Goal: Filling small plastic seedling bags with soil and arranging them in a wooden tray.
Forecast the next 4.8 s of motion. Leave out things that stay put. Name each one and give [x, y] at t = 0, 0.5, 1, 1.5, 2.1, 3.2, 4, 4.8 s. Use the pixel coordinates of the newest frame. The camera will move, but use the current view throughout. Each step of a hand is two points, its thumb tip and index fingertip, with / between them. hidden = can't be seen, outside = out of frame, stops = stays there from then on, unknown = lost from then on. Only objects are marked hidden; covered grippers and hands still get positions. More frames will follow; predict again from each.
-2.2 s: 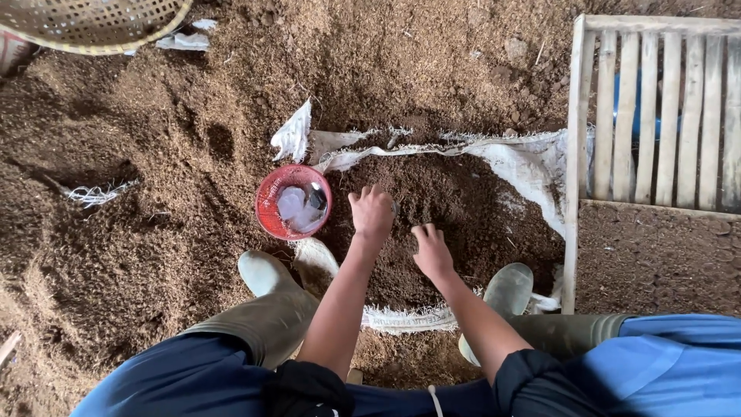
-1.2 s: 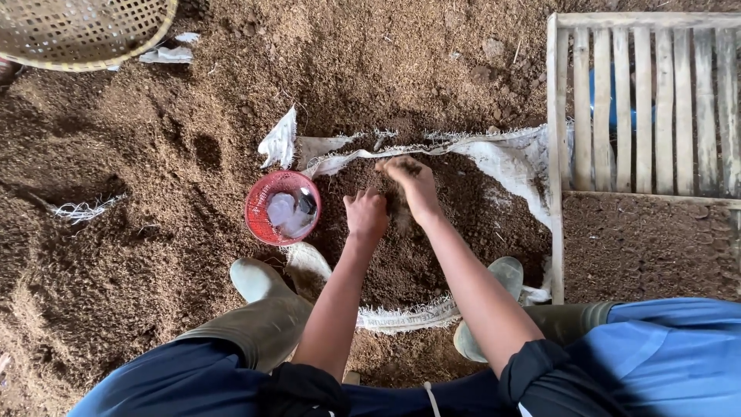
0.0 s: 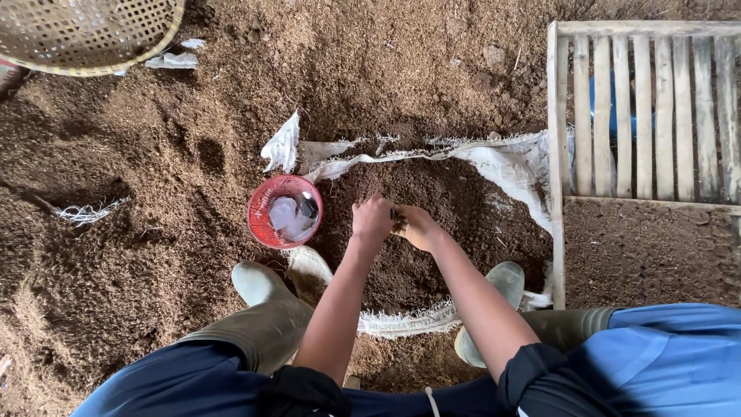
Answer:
small plastic seedling bag: [396, 217] [398, 217] [397, 218] [394, 211] [391, 198] stops
left hand: [392, 225]/[387, 214] [392, 227]/[388, 218] [393, 210]/[386, 210] [384, 204]/[386, 205] stops
right hand: [394, 208]/[387, 211] [394, 209]/[389, 212] [396, 207]/[390, 208] [396, 194]/[396, 206] [380, 200]/[388, 189] [392, 204]/[385, 194] [383, 203]/[385, 199] [386, 200]/[388, 197]

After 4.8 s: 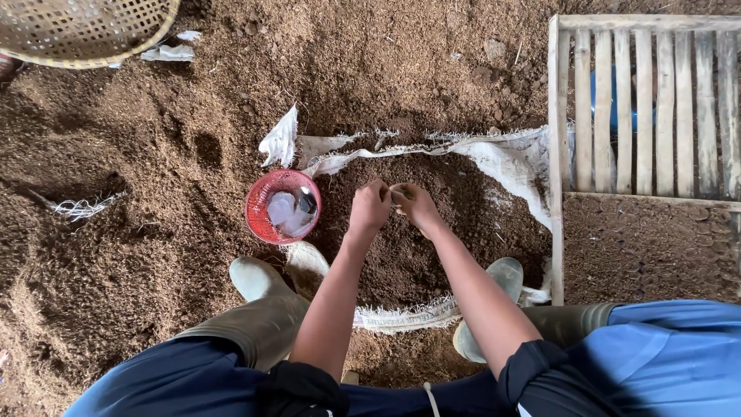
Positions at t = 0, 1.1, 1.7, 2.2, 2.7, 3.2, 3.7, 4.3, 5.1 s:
left hand: [388, 194]/[390, 196] [393, 194]/[391, 193] [392, 195]/[392, 194] [391, 196]/[391, 195] [391, 193]/[389, 193] [404, 207]/[394, 187] [396, 199]/[393, 185] stops
right hand: [389, 194]/[392, 191] [391, 192]/[391, 189] [389, 198]/[391, 191] [392, 194]/[392, 191] [399, 190]/[401, 186] [403, 186]/[404, 185] [392, 196]/[394, 193] [396, 203]/[399, 190] [405, 186]/[407, 184]

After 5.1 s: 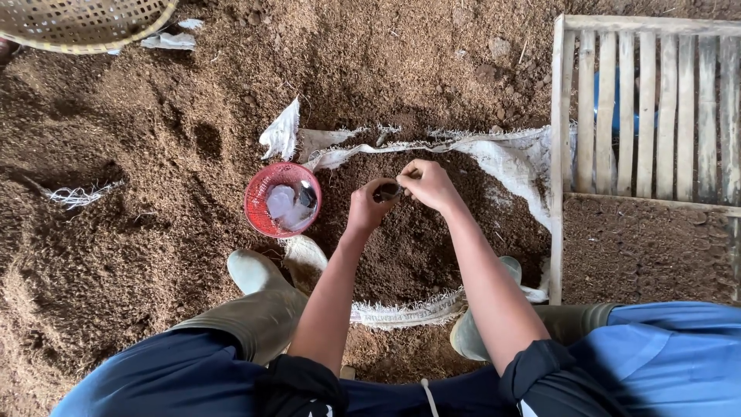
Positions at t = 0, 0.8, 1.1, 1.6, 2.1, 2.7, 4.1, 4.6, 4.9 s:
left hand: [397, 198]/[393, 182] [399, 197]/[396, 179] [398, 199]/[394, 183] [398, 201]/[395, 183] [400, 204]/[396, 185] [407, 202]/[402, 184] stops
right hand: [402, 183]/[404, 180] [406, 187]/[404, 185] [409, 177]/[409, 174] [409, 169]/[408, 169] [392, 222]/[400, 206] [438, 123]/[436, 148] [436, 120]/[429, 155] [432, 121]/[429, 156] [430, 121]/[424, 152]

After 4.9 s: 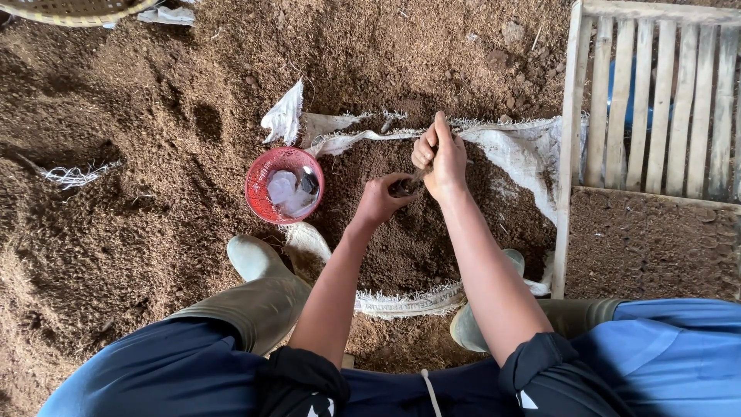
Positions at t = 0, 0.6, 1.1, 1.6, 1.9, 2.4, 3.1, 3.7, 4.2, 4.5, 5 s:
left hand: [416, 199]/[412, 179] [416, 201]/[412, 179] [414, 198]/[411, 177] [413, 199]/[411, 176] [413, 199]/[411, 176] [408, 190]/[400, 169] [406, 190]/[398, 171] [410, 192]/[406, 173] [413, 196]/[409, 176] [413, 197]/[407, 174] [407, 192]/[399, 169]
right hand: [441, 114]/[433, 146] [441, 114]/[438, 149] [444, 114]/[439, 146] [444, 114]/[437, 145] [443, 113]/[437, 145] [404, 170]/[423, 180] [396, 172]/[423, 175] [428, 121]/[424, 146] [431, 117]/[429, 151] [422, 122]/[425, 154] [390, 176]/[395, 163]

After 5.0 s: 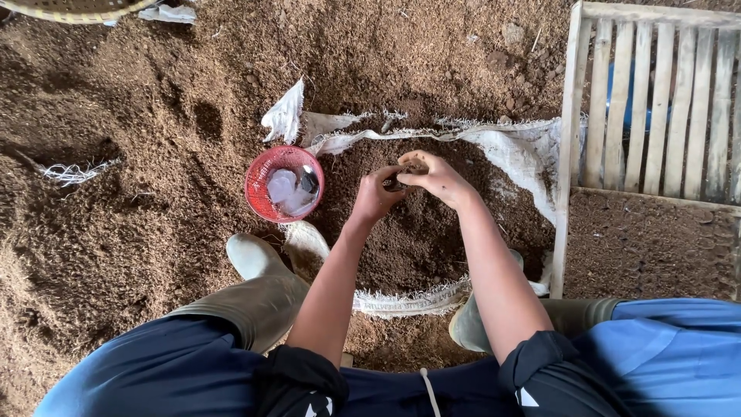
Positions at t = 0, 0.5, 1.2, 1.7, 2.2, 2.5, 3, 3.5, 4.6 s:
right hand: [393, 173]/[398, 161] [387, 234]/[391, 211] [447, 118]/[438, 144] [433, 120]/[429, 147] [389, 193]/[397, 152] [408, 149]/[411, 149] [387, 165]/[394, 167] [405, 157]/[400, 161] [391, 175]/[396, 165]

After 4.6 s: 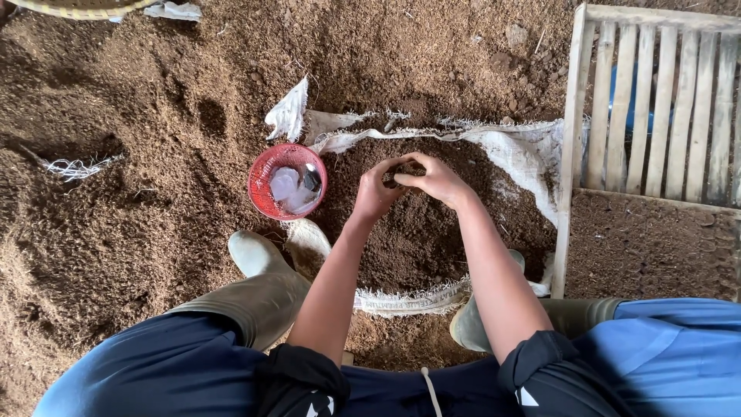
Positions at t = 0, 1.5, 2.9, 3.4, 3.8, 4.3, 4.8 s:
small plastic seedling bag: [396, 177] [406, 182] [401, 175] [400, 174] [403, 170] [420, 174] [490, 114]
left hand: [409, 183]/[403, 160] [421, 189]/[412, 166] [416, 186]/[407, 170] [417, 181]/[408, 164] [414, 173]/[405, 161] [393, 152]/[397, 152] [400, 182]/[402, 170]
right hand: [394, 175]/[399, 165] [453, 114]/[441, 141] [400, 156]/[405, 156] [409, 160]/[409, 159] [407, 189]/[409, 164] [405, 180]/[413, 162] [471, 129]/[486, 98]

